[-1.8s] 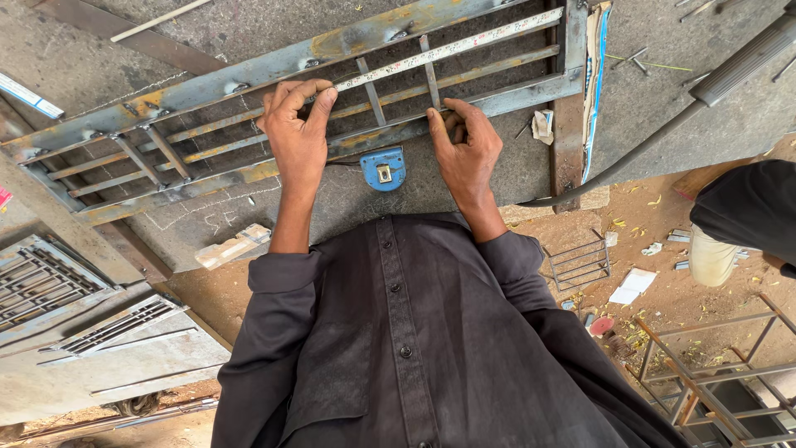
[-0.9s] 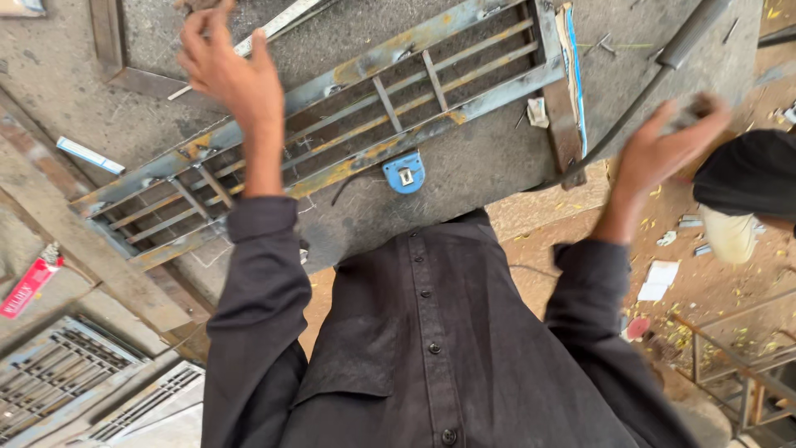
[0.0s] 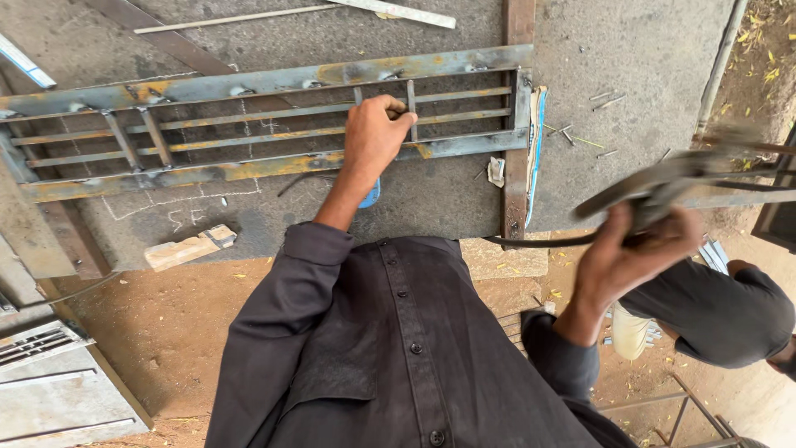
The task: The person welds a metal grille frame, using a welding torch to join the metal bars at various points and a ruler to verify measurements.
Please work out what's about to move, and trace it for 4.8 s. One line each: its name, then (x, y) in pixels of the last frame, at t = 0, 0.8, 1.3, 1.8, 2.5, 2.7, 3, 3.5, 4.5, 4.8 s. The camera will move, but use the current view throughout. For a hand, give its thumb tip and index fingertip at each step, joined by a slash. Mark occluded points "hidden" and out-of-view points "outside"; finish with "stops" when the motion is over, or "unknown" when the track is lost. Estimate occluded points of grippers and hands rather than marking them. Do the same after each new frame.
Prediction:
welding electrode holder: (649, 199) (532, 178) (464, 193) (447, 187) (516, 196) (530, 172) (494, 148) (496, 137) stops
left hand: (414, 114)/(406, 110) (414, 115)/(393, 101) (413, 114)/(393, 99) (414, 112)/(386, 91) (416, 114)/(392, 108) (416, 117)/(391, 110) (418, 118)/(397, 121) (419, 120)/(399, 122) (432, 96)/(404, 101) (428, 78)/(395, 88)
right hand: (625, 202)/(671, 211) (494, 194)/(555, 160) (447, 205)/(473, 181) (437, 211)/(453, 180) (486, 225)/(562, 189) (528, 226)/(583, 160) (489, 213)/(528, 146) (486, 210)/(524, 140) stops

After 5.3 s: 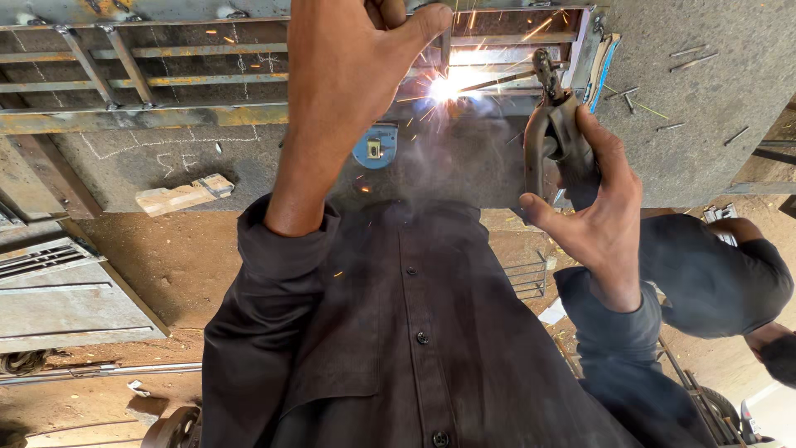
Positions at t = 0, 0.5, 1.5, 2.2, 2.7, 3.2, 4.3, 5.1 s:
welding electrode holder: (567, 142) (535, 164) (516, 137) (520, 143) (529, 137) (730, 70) (689, 98) (689, 98)
left hand: (445, 14)/(399, 32) (393, 17)/(332, 58) (244, 80)/(200, 120) (237, 81)/(196, 120) (235, 83)/(190, 127) (306, 87)/(294, 91) (372, 60)/(359, 47) (349, 16)/outside
right hand: (519, 198)/(582, 117) (499, 189)/(543, 163) (488, 166)/(515, 133) (493, 165)/(524, 131) (499, 172)/(526, 137) (691, 113)/(758, 91) (613, 12)/outside outside

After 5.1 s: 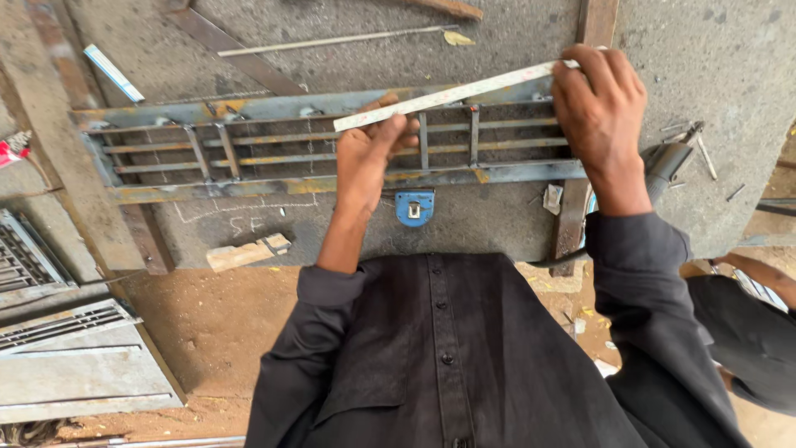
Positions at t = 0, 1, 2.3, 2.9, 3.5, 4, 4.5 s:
white ruler strip: (466, 90) (626, 75) (548, 111) (547, 109) (558, 136) (549, 147) (550, 147)
short metal crossbar: (424, 141) (424, 141) (439, 127) stops
left hand: (398, 120)/(398, 103) (471, 173)/(478, 147) (432, 140)/(427, 121) (434, 141)/(429, 122) (435, 143)/(427, 124) (435, 140)/(427, 123) (435, 138)/(422, 133)
right hand: (563, 74)/(563, 81) (590, 112)/(598, 81) (577, 127)/(569, 110) (580, 126)/(574, 111) (588, 151)/(583, 138) (573, 163)/(570, 149) (575, 163)/(571, 148)

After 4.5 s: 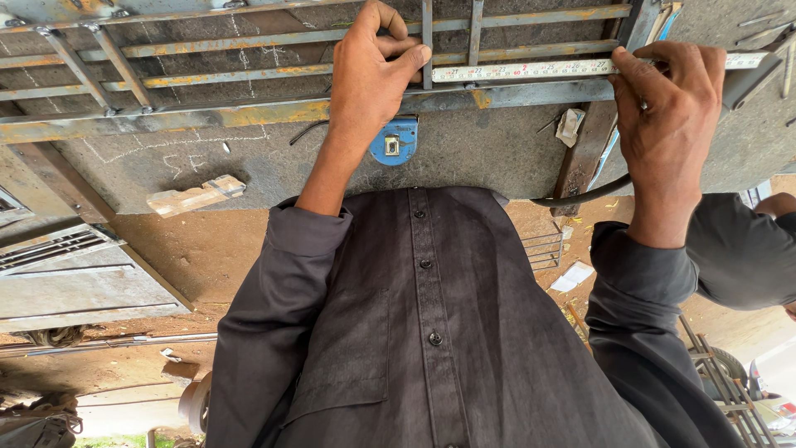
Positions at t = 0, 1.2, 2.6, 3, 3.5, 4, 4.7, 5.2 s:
white ruler strip: (595, 67) (594, 57) outside outside hidden hidden hidden hidden
welding electrode holder: (749, 82) (749, 82) (749, 82) (749, 82) (749, 82) (749, 82) (674, 151) (583, 169)
short metal crossbar: (427, 44) (425, 45) (426, 44) (426, 45) (426, 43) (430, 31) stops
left hand: (424, 45)/(405, 37) (423, 49)/(415, 28) (425, 50)/(418, 26) (425, 50)/(418, 24) (424, 48)/(416, 24) (429, 32)/(404, 25) stops
right hand: (624, 89)/(623, 64) (623, 88)/(620, 63) (651, 40)/(646, 11) (652, 39)/(648, 9) unknown

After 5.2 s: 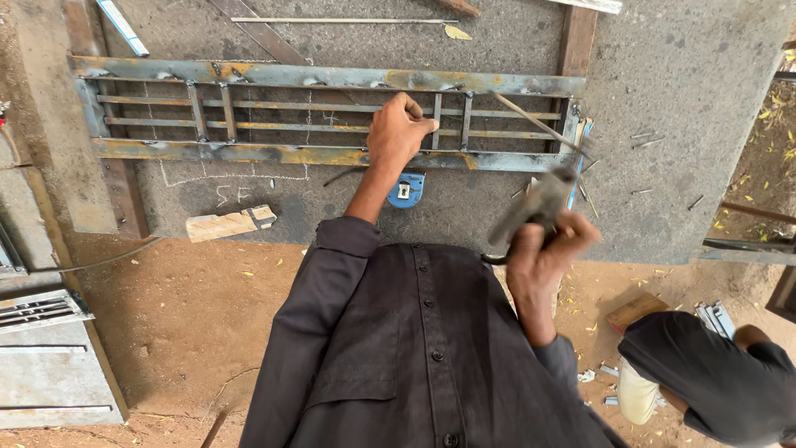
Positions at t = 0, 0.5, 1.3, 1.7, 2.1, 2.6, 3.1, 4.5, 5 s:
welding electrode holder: (542, 205) (484, 186) (468, 188) (468, 185) (465, 184) (535, 202) (530, 176) stops
right hand: (520, 228)/(560, 220) (460, 219)/(491, 192) (449, 218)/(475, 193) (448, 218)/(472, 194) (448, 216)/(471, 193) (487, 229)/(538, 196) (507, 215)/(550, 159) (505, 210)/(543, 157) (506, 209)/(546, 157)

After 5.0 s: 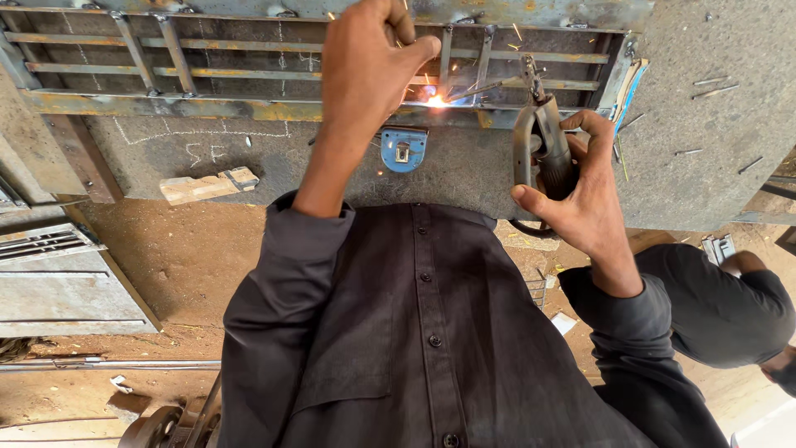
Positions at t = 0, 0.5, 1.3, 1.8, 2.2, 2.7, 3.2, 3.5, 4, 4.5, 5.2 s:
welding electrode holder: (549, 143) (550, 149) (548, 151) (532, 172) (542, 169) (491, 152) (488, 150) stops
left hand: (432, 49)/(404, 50) (403, 75)/(367, 82) (384, 118)/(351, 127) (452, 222)/(436, 210) (462, 244)/(466, 189) (456, 237)/(451, 162) (457, 236)/(444, 158) (456, 233)/(444, 157) (450, 236)/(441, 160) stops
right hand: (515, 190)/(576, 124) (515, 193)/(573, 127) (518, 197)/(576, 133) (495, 210)/(558, 151) (492, 203)/(572, 160) (440, 177)/(510, 145) (437, 176)/(506, 146) (436, 173)/(504, 144) (440, 174)/(507, 147) (437, 173)/(506, 144) (441, 171)/(513, 151)

